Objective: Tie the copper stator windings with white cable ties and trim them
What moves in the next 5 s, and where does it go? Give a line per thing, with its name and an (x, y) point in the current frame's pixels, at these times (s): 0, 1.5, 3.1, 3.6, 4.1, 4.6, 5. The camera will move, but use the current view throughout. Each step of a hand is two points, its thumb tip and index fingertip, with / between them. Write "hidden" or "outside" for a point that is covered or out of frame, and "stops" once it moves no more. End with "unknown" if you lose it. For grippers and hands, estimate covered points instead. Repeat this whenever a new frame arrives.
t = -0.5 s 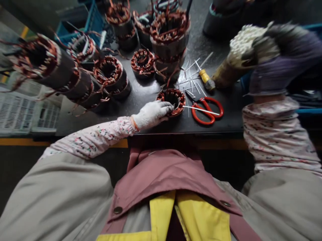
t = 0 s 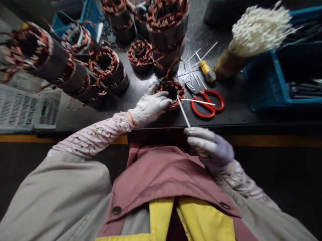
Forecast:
copper-wound stator: (170, 96) (170, 94) (168, 95) (171, 95) (167, 102) (167, 101) (166, 99)
red-handled scissors: (205, 102) (205, 102) (205, 102) (200, 103) (196, 126) (201, 121) (207, 114)
white cable tie: hidden (170, 108) (172, 105) (191, 107) (191, 107) hidden hidden
left hand: (166, 111)/(172, 105) (171, 109)/(172, 94) (169, 108)/(172, 108) (164, 110)/(169, 102) (165, 116)/(167, 108) (162, 114)/(164, 107) (171, 113)/(181, 102)

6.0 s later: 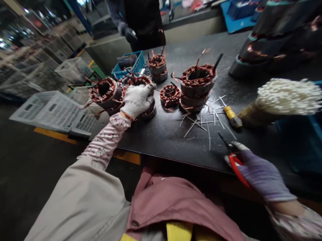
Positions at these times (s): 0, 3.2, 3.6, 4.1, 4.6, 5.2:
copper-wound stator: (170, 96) (187, 134) (185, 134) (190, 131) stops
red-handled scissors: (234, 161) hidden (240, 143) stops
white cable tie: hidden (190, 147) (166, 205) (202, 157) (194, 162) (194, 160)
left hand: (149, 97)/(151, 88) (186, 150)/(187, 141) (182, 151)/(186, 139) (186, 146)/(191, 136) stops
right hand: (230, 154)/(233, 143) (208, 148)/(206, 138) outside (206, 188)/(198, 182) (202, 192)/(195, 185) (201, 187)/(196, 181)

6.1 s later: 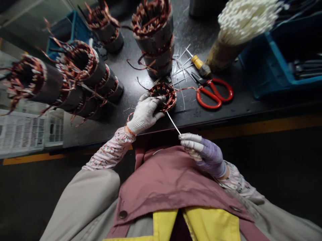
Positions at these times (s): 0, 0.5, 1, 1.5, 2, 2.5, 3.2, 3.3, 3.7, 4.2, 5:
white cable tie: (173, 123) (176, 122) (177, 122) (166, 113) (163, 109) (163, 120) (175, 125) (179, 125) (181, 127) (195, 96) (195, 96)
left hand: (163, 113)/(164, 99) (162, 112)/(163, 99) (163, 112)/(164, 98) (164, 108)/(163, 99) (164, 108)/(168, 109) (166, 109)/(169, 105) (147, 112)/(153, 103) (144, 107)/(153, 105) (147, 98)/(154, 89) (162, 115)/(164, 107) (161, 113)/(164, 107)
right hand: (188, 147)/(181, 143) (186, 145)/(180, 141) (186, 145)/(180, 142) (171, 118)/(169, 113) (162, 113)/(166, 114) (168, 126)/(174, 126) (165, 114)/(163, 102) (162, 112)/(159, 102) (162, 111)/(159, 106) (232, 40)/(243, 28) outside

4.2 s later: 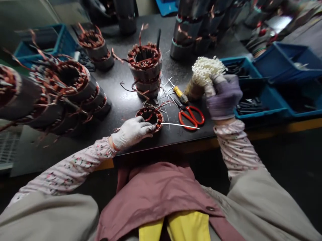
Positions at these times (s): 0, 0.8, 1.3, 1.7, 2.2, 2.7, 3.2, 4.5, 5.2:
copper-wound stator: (149, 119) (152, 120) (152, 121) (152, 121) (151, 121) (150, 120) (152, 122) (158, 122) (159, 119)
white cable tie: hidden hidden (163, 147) (159, 144) (156, 139) (156, 135) (165, 142) (184, 108) (184, 108)
white cable tie: hidden hidden hidden hidden hidden hidden hidden (163, 131) (168, 148)
left hand: (152, 135)/(153, 128) (150, 133)/(153, 127) (154, 135)/(155, 125) (155, 135)/(155, 124) (155, 133)/(155, 131) (154, 133)/(156, 133) (153, 133)/(158, 132) (152, 135)/(158, 126) (158, 136)/(163, 121)
right hand: (202, 86)/(208, 80) (235, 70)/(219, 74) (176, 171)/(175, 170) (168, 161)/(167, 161) (159, 142)/(157, 142) (154, 137)/(155, 138) (166, 140)/(167, 147) (180, 144)/(173, 141) (178, 173)/(174, 171)

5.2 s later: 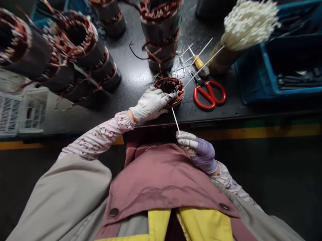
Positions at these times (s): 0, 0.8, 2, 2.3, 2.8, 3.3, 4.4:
copper-wound stator: (170, 92) (170, 92) (167, 90) (167, 90) (169, 94) (170, 92) (164, 100)
red-handled scissors: (208, 92) (208, 92) (208, 92) (208, 92) (208, 92) (208, 92) (193, 124)
white cable tie: (176, 120) (171, 110) (171, 104) (172, 106) (173, 114) (173, 100) (183, 120)
left hand: (167, 111)/(175, 95) (168, 106)/(170, 88) (166, 103)/(169, 94) (166, 103)/(169, 95) (168, 104)/(171, 97) (168, 106)/(170, 106) (164, 118)/(167, 107)
right hand: (183, 146)/(179, 143) (169, 126)/(163, 124) (169, 106)/(170, 108) (169, 106)/(175, 107) (173, 120)/(179, 125) (177, 86)/(188, 99) (189, 123)/(187, 110)

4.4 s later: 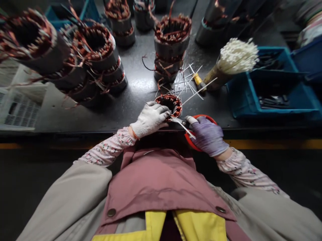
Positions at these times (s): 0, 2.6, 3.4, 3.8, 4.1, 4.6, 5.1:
copper-wound stator: (169, 107) (82, 19) stops
copper-wound stator with black lead: (172, 36) hidden (171, 101) (171, 101) (172, 99) stops
red-handled scissors: (194, 131) (206, 110) stops
white cable tie: hidden hidden hidden (197, 106) (183, 121) (183, 125) (174, 105)
right hand: (189, 130)/(188, 118) (223, 59)/(229, 63) unknown

